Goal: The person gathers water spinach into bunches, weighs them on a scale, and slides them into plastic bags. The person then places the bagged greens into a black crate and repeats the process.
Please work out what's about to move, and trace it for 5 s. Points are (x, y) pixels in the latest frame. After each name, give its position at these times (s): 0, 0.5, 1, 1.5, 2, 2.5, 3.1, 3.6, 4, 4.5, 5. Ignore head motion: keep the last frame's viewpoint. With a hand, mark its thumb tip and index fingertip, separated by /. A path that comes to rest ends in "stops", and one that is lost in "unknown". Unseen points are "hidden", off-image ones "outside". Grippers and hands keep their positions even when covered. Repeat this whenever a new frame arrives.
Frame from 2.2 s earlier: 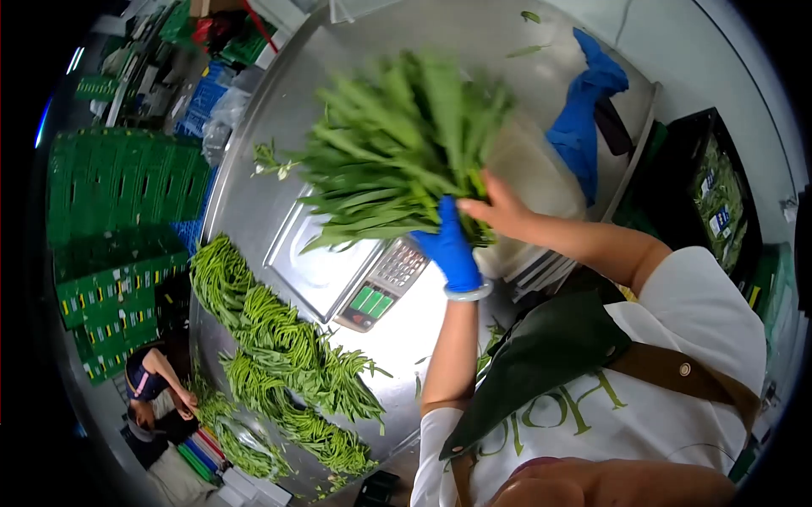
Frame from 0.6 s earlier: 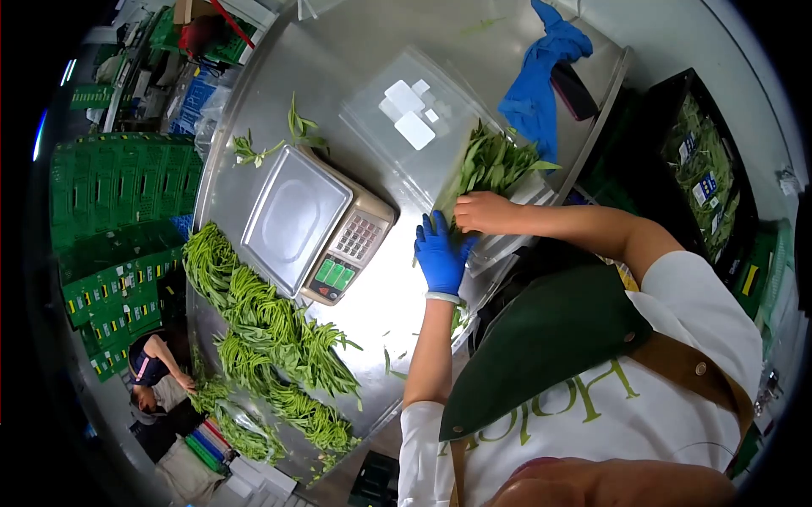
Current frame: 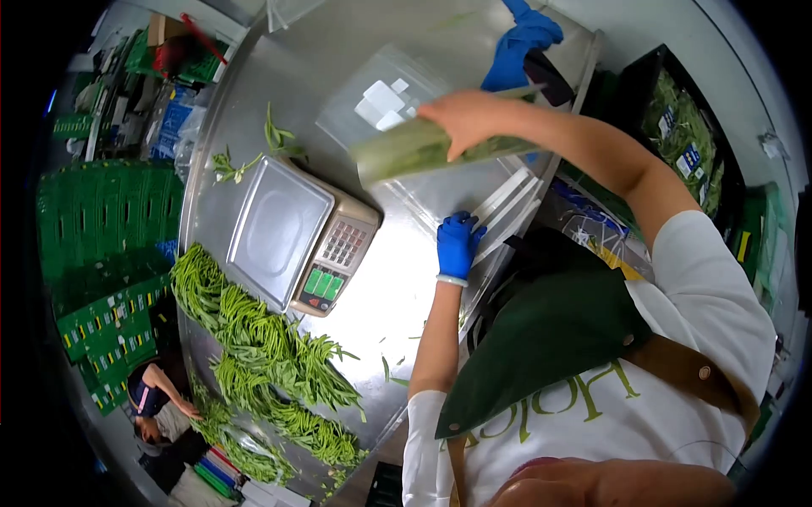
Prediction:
bunch of water spinach: (438, 143) (563, 227) (537, 201) (482, 178) (466, 257) (447, 273) (450, 300) (454, 288) (460, 264) (494, 276) (483, 254)
translucent plastic wrapping sheet: (441, 139) (574, 233) (541, 204) (481, 190) (438, 245) (477, 298) (575, 167) (405, 123) (349, 107) stops
clear plastic bag: (431, 177) (425, 136) (465, 123) (447, 142) (449, 228) (452, 261) (472, 292) (473, 283) (495, 282) (508, 287) (502, 270)
left hand: (477, 228)/(477, 220) (468, 185)/(470, 180) (553, 163)/(552, 158) (470, 189)/(474, 180) (441, 290)/(447, 270) (414, 323)/(418, 299) (400, 312)/(467, 321) (408, 324)/(460, 325) (485, 364)/(500, 348) (524, 329)/(533, 319) (528, 339)/(523, 331)
right hand: (455, 156)/(425, 118) (575, 222)/(560, 206) (524, 165)/(517, 173) (477, 146)/(471, 139) (512, 241)/(490, 212) (503, 240)/(512, 236) (679, 477)/(694, 486) (496, 250)/(461, 219) (570, 271)/(569, 269) (507, 281)/(489, 269) (532, 348)/(531, 343)

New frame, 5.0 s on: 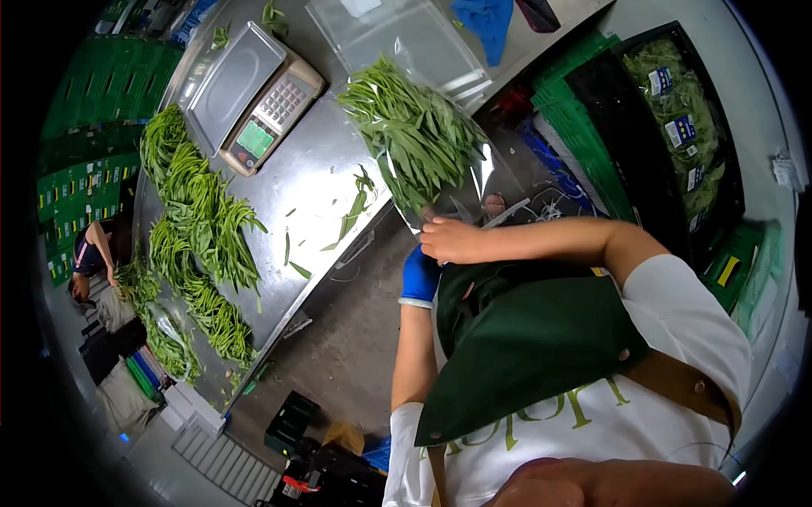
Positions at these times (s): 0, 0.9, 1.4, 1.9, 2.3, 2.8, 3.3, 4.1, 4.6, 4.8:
bunch of water spinach: (409, 133) (407, 134) (406, 137) (399, 128) (395, 112) (506, 0) (708, 167) (673, 107) hidden hidden
clear plastic bag: (421, 150) (422, 152) (406, 137) (399, 128) (398, 115) (508, 8) (706, 169) (673, 107) hidden hidden
left hand: (441, 255)/(438, 245) (409, 236)/(406, 217) (368, 186)/(377, 202) (372, 179)/(371, 192) (363, 160)/(364, 145) (439, 54)/(438, 41) (617, 79)/(618, 75) (405, 163)/(413, 156) (246, 241)/(249, 232) (224, 228)/(226, 220)
right hand: (435, 255)/(436, 249) (504, 175)/(489, 164) (474, 133)/(478, 141) (430, 85)/(424, 91) (449, 141)/(433, 131) (607, 34)/outside (713, 199)/(709, 198) (689, 147)/(701, 140) (305, 178)/(290, 178) (250, 211)/(241, 214)

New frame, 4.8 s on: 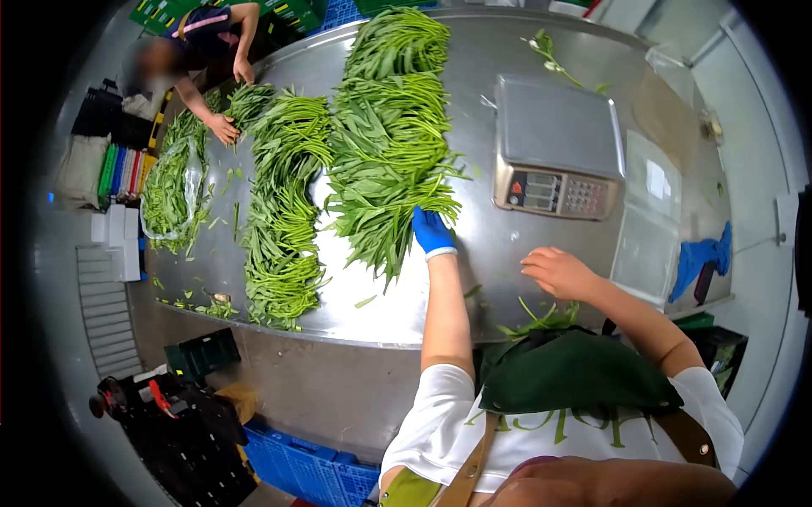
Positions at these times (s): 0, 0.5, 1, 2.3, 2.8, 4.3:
bunch of water spinach: (391, 215) (374, 190) (380, 214) (560, 115) (554, 127) (589, 104)
left hand: (417, 209)/(419, 200) (401, 179)/(405, 171) (412, 223)/(409, 219) (554, 137)/(549, 133) (585, 289)/(587, 278) (573, 110)/(551, 109)
right hand: (543, 280)/(530, 271) (405, 157)/(402, 142) (414, 208)/(412, 188) (603, 153)/(611, 151) (660, 166)/(666, 153) (590, 125)/(598, 127)

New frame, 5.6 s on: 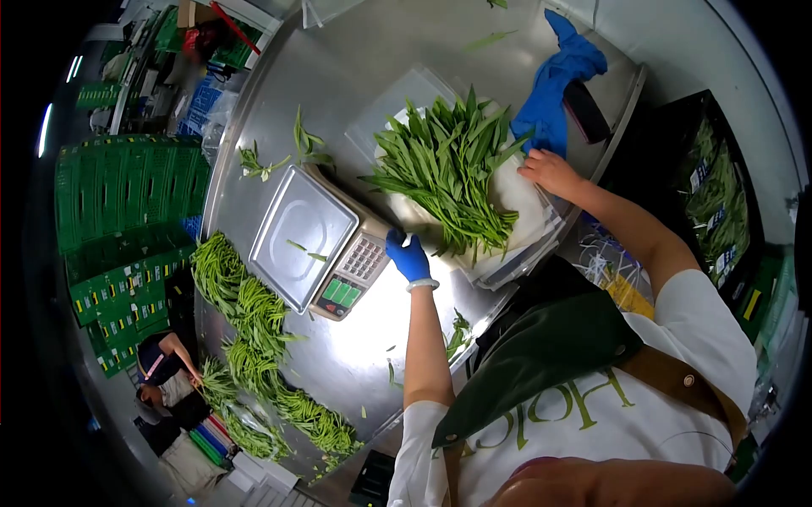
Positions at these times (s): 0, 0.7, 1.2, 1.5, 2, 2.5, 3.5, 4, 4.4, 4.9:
translucent plastic wrapping sheet: (507, 203) (455, 242) (450, 249) (556, 258) (591, 303) (585, 304) (494, 304) (456, 390) (453, 409) outside
bunch of water spinach: (450, 171) (482, 200) (490, 189) (554, 224) (577, 285) (567, 281) (486, 256) (468, 310) (461, 325) (435, 396)
clear plastic bag: (406, 108) (406, 108) (406, 108) (449, 174) (443, 168) (464, 152) (452, 178) (463, 232) (464, 257) (456, 300)
left hand: (415, 236)/(398, 228) (480, 273)/(442, 248) (467, 271)/(450, 252) (499, 244)/(498, 239) (484, 222)/(486, 218) (519, 228)/(519, 217) (485, 292)/(482, 269) (450, 350)/(467, 330) (415, 344)/(432, 343) (395, 417)/(399, 408)
right hand: (532, 179)/(528, 175) (479, 264)/(479, 256) (478, 246)/(433, 226) (565, 240)/(551, 189) (577, 278)/(568, 265) (551, 247)/(538, 258) (475, 230)/(488, 193) (529, 318)/(534, 313) (500, 317)/(507, 310) (504, 383)/(510, 369)

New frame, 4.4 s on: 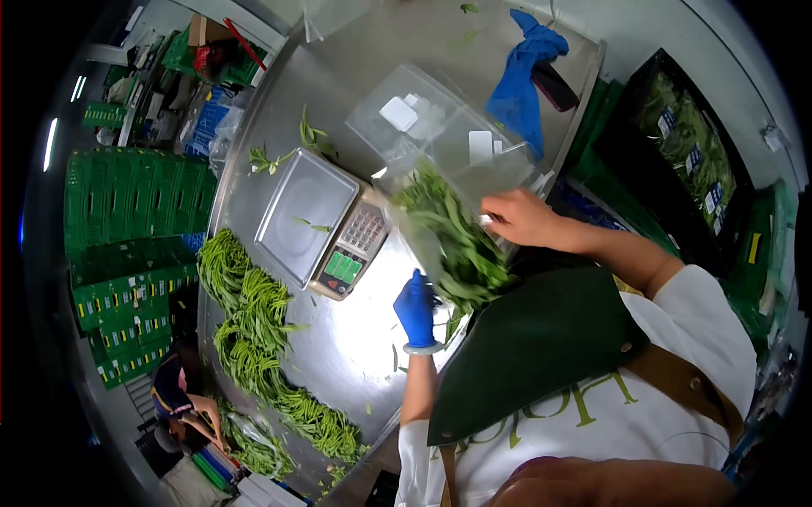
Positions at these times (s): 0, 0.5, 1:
translucent plastic wrapping sheet: (444, 247) (421, 279) (406, 280)
bunch of water spinach: (454, 241) (428, 255) (427, 227)
clear plastic bag: (457, 215) (442, 255) (422, 257)
left hand: (413, 277)/(430, 281) (391, 322)/(395, 313) (424, 301)/(433, 293)
right hand: (489, 224)/(495, 217) (489, 214)/(493, 202) (466, 290)/(462, 278)

